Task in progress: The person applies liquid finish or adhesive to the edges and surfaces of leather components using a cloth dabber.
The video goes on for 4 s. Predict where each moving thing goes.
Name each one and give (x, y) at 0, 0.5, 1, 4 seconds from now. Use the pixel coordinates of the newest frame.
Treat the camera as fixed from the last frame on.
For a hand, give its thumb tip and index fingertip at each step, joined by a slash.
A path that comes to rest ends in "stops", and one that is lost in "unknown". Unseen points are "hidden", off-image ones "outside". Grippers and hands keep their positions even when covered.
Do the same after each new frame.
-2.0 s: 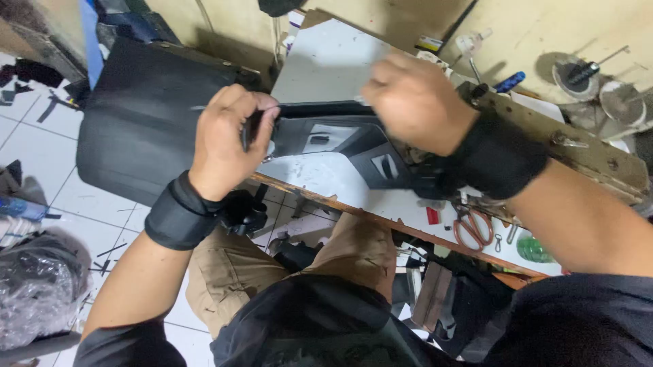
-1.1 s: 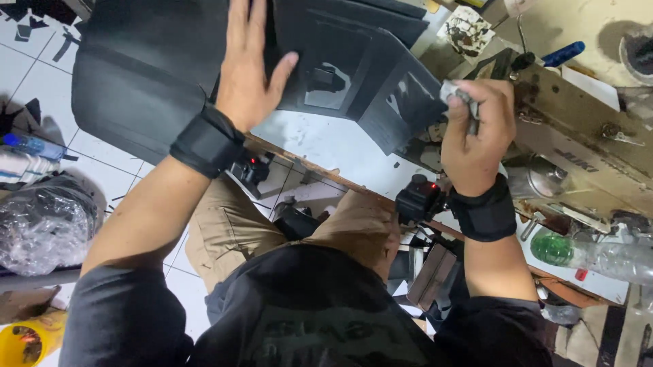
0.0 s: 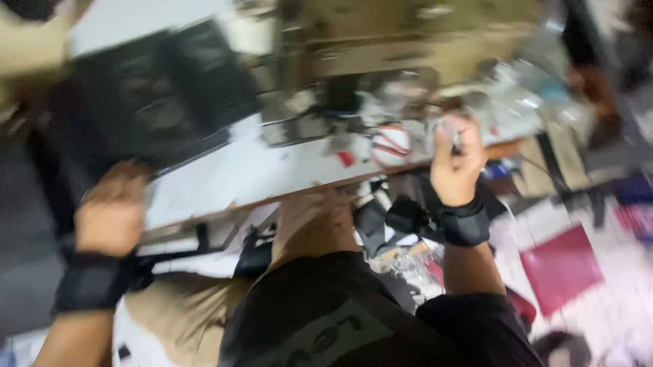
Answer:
black folded leather wallet piece: (143, 102) (89, 127) (14, 161) hidden
small gray cloth dabber: (449, 131) (570, 96) hidden (569, 92)
right hand: (443, 129)/(445, 125) (571, 97)/(573, 93) (523, 98)/(519, 82) (565, 90)/(564, 89)

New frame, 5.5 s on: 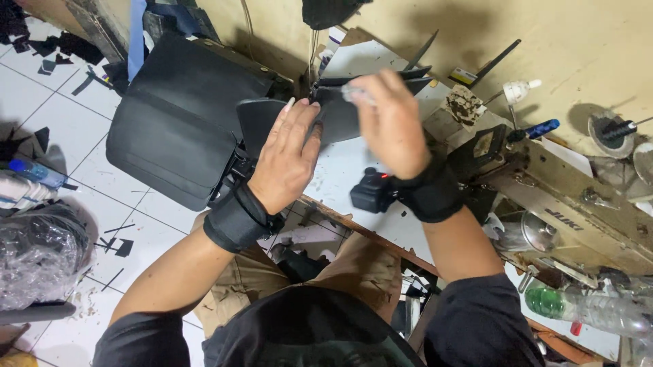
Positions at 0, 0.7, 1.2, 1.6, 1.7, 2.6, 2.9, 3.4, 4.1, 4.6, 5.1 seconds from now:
black folded leather wallet piece: (326, 110) (328, 119) (346, 111) (337, 112) (336, 113) (356, 115) (355, 115) (346, 116) (331, 118) (349, 113) (351, 118)
small gray cloth dabber: (354, 94) (330, 95) (440, 87) (339, 97) (344, 99) (440, 91) (420, 101) (427, 92) (336, 92) (444, 86) (468, 95)
left hand: (313, 147)/(316, 124) (319, 143)/(323, 116) (321, 139)/(327, 116) (331, 142)/(335, 119) (332, 141)/(337, 119) (333, 143)/(336, 119) (333, 142)/(336, 118) (331, 144)/(332, 119) (326, 145)/(328, 122) (331, 142)/(333, 123) (334, 145)/(337, 121)
right hand: (353, 96)/(351, 86) (343, 100)/(339, 90) (442, 89)/(440, 81) (349, 107)/(345, 93) (355, 106)/(351, 94) (448, 100)/(442, 88) (434, 107)/(433, 92) (430, 90)/(429, 81) (344, 94)/(338, 84) (449, 86)/(443, 82) (469, 97)/(466, 93)

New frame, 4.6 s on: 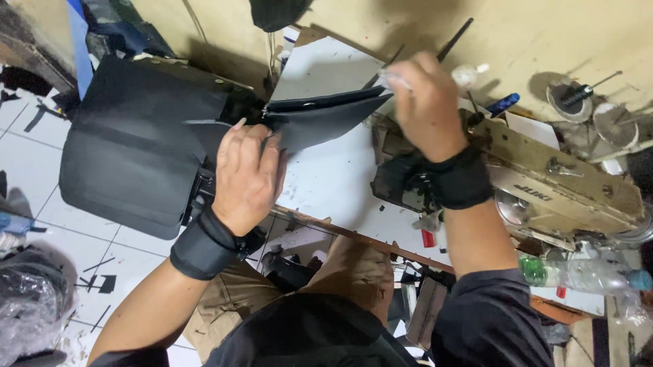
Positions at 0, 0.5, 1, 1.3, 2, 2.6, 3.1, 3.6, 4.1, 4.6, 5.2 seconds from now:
black folded leather wallet piece: (296, 120) (300, 125) (303, 122) (288, 128) (303, 122) (280, 127) (299, 120) (296, 119) (305, 132) (281, 134) (277, 134)
small gray cloth dabber: (390, 80) (417, 85) (417, 85) (321, 93) (426, 95) (272, 106) (412, 97) (417, 95) (409, 136) (395, 129) (407, 144)
left hand: (282, 153)/(279, 134) (286, 156)/(284, 131) (286, 156)/(283, 131) (279, 156)/(278, 133) (286, 152)/(282, 130) (279, 154)/(278, 132) (283, 152)/(280, 128) (281, 149)/(275, 129) (288, 131)/(279, 93) (260, 125)/(267, 98) (270, 120)/(260, 106)
right hand: (394, 79)/(388, 75) (418, 87)/(416, 83) (418, 86)/(415, 81) (322, 96)/(320, 82) (432, 105)/(428, 93) (286, 117)/(279, 103) (414, 101)/(410, 91) (418, 96)/(416, 93) (409, 138)/(410, 131) (399, 139)/(397, 126) (407, 139)/(406, 129)

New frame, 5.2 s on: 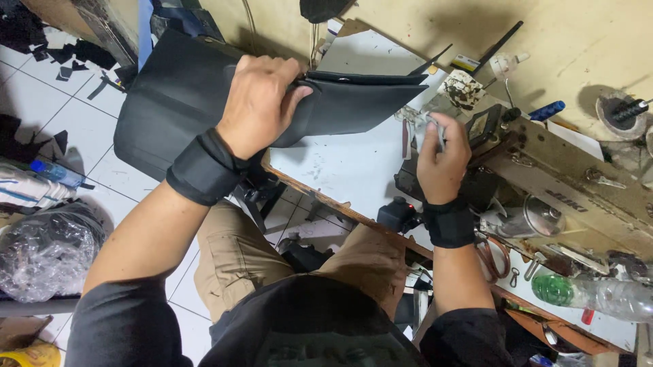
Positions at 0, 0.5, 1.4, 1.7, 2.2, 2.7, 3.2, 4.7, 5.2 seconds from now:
black folded leather wallet piece: (311, 102) (291, 103) (285, 94) (283, 90) (274, 108) (285, 147) (290, 165) (314, 165) (298, 154)
small gray cloth dabber: (432, 131) (317, 75) (297, 84) (303, 79) (320, 134) (281, 122) (249, 123) (333, 199) (312, 194)
left hand: (306, 89)/(300, 74) (291, 80)/(279, 65) (277, 75)/(267, 65) (267, 68)/(256, 58) (241, 78)/(233, 77) (245, 129)/(242, 114) (250, 139)/(247, 124) (252, 141)/(246, 142) (253, 137)/(249, 122)
right hand: (432, 125)/(433, 115) (329, 80)/(323, 66) (306, 91)/(300, 80) (310, 83)/(306, 72) (329, 135)/(321, 133) (286, 121)/(281, 116) (260, 132)/(256, 132) (331, 198)/(332, 194) (319, 197)/(312, 191)

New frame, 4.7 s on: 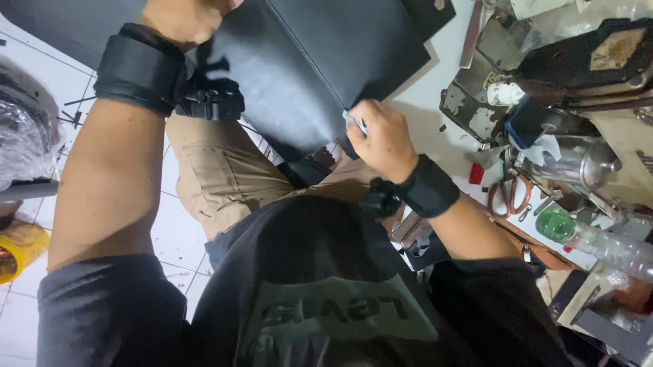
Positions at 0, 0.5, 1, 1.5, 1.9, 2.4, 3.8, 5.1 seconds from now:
black folded leather wallet piece: (321, 56) (304, 40) (289, 60) (296, 33) (304, 23) (318, 9) (275, 35) outside
small gray cloth dabber: (353, 120) (327, 113) (242, 6) (319, 48) (381, 81) (457, 122) (392, 92) (445, 62)
left hand: (231, 5)/(221, 5) (235, 2)/outside (228, 12)/outside (232, 11)/outside outside (379, 104)/(379, 35) (322, 125)/(335, 91) outside
right hand: (350, 118)/(353, 112) (338, 118)/(329, 109) (265, 14)/(251, 2) (318, 98)/(309, 89) (398, 107)/(388, 97) (459, 107)/(458, 96) (402, 96)/(400, 97) (464, 53)/(475, 38)

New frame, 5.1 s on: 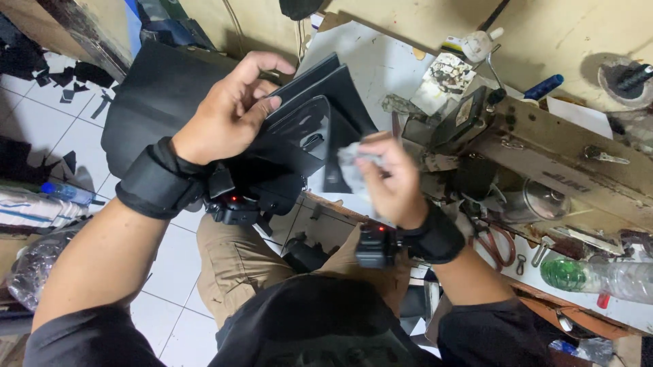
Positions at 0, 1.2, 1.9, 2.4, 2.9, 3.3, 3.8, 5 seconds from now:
black folded leather wallet piece: (311, 122) (315, 126) (323, 126) (329, 125) (329, 120) (331, 117) (332, 117) (338, 122)
small gray cloth dabber: (355, 163) (347, 113) (354, 111) (354, 111) (345, 119) (339, 127) (349, 123) (353, 135)
left hand: (278, 103)/(292, 75) (306, 138)/(301, 96) (313, 136)/(309, 94) (316, 135)/(316, 96) (317, 129)/(316, 92) (319, 127)/(320, 90) (317, 126)/(317, 89) (330, 128)/(332, 92)
right hand: (365, 156)/(367, 147) (355, 117)/(349, 105) (357, 113)/(353, 103) (354, 113)/(360, 106) (347, 125)/(353, 117) (343, 129)/(348, 121) (350, 126)/(354, 116) (354, 122)/(363, 120)

